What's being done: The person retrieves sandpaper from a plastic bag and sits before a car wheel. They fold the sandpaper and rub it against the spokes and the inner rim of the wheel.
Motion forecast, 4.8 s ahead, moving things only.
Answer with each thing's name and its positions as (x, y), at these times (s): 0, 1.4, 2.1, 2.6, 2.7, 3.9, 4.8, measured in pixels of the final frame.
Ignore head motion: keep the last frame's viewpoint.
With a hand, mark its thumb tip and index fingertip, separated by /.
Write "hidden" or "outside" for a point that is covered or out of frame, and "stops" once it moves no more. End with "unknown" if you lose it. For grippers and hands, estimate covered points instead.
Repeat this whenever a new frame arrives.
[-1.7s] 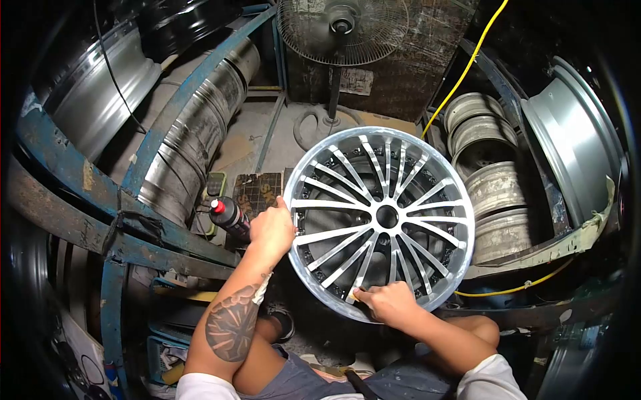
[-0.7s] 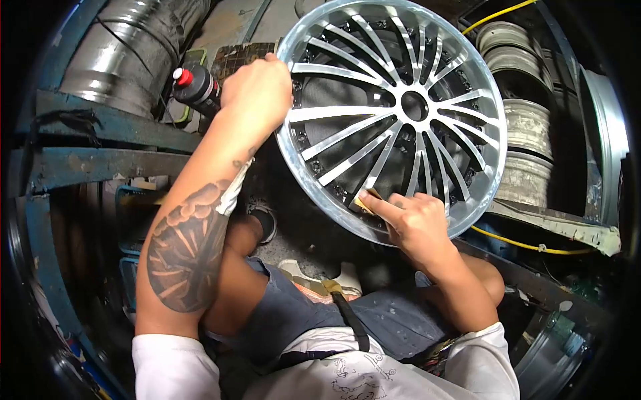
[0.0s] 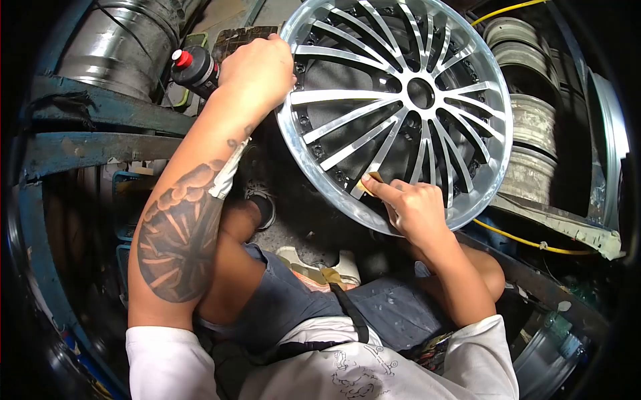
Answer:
small folded yellow and gray sandpaper: (369, 183) (372, 179) (402, 175) (416, 178) (404, 172) (369, 178) (375, 184)
left hand: (290, 76)/(269, 52) (289, 75)/(278, 55) (372, 188)/(398, 146) (385, 169)/(385, 155) (377, 135)/(379, 117) (284, 70)/(279, 40) (284, 59)/(277, 47)
right hand: (389, 198)/(369, 183) (391, 193)/(371, 174) (414, 177)/(400, 180) (412, 193)/(398, 191) (400, 189)/(406, 175) (387, 195)/(369, 176) (390, 194)/(377, 178)

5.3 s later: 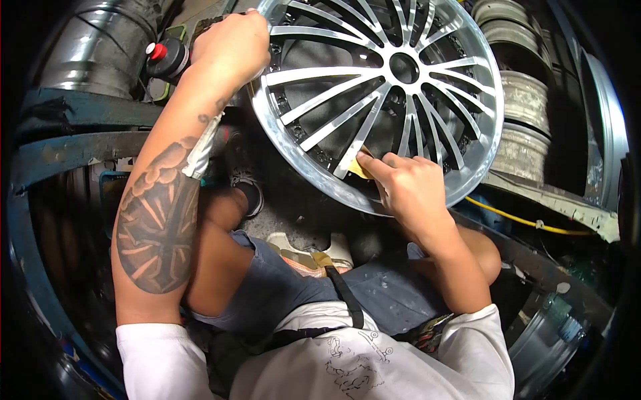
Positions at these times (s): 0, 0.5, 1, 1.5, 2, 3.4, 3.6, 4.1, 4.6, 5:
small folded yellow and gray sandpaper: (361, 163) (366, 158) (358, 155) (369, 165) (405, 151) (363, 155) (363, 155) (358, 152) (359, 156) (368, 158)
left hand: (258, 48)/(246, 25) (253, 41)/(245, 30) (257, 47)/(247, 16) (274, 34)/(266, 13) (389, 143)/(383, 134) (260, 57)/(247, 23) (258, 57)/(244, 26) (261, 59)/(247, 29) (257, 56)/(242, 32) (254, 46)/(244, 32)
right hand: (382, 175)/(363, 157) (385, 174)/(364, 152) (378, 166)/(355, 145) (391, 176)/(371, 154) (398, 146)/(393, 149) (386, 171)/(363, 150) (385, 174)/(363, 154) (378, 169)/(359, 148) (380, 170)/(356, 152) (390, 176)/(367, 155)

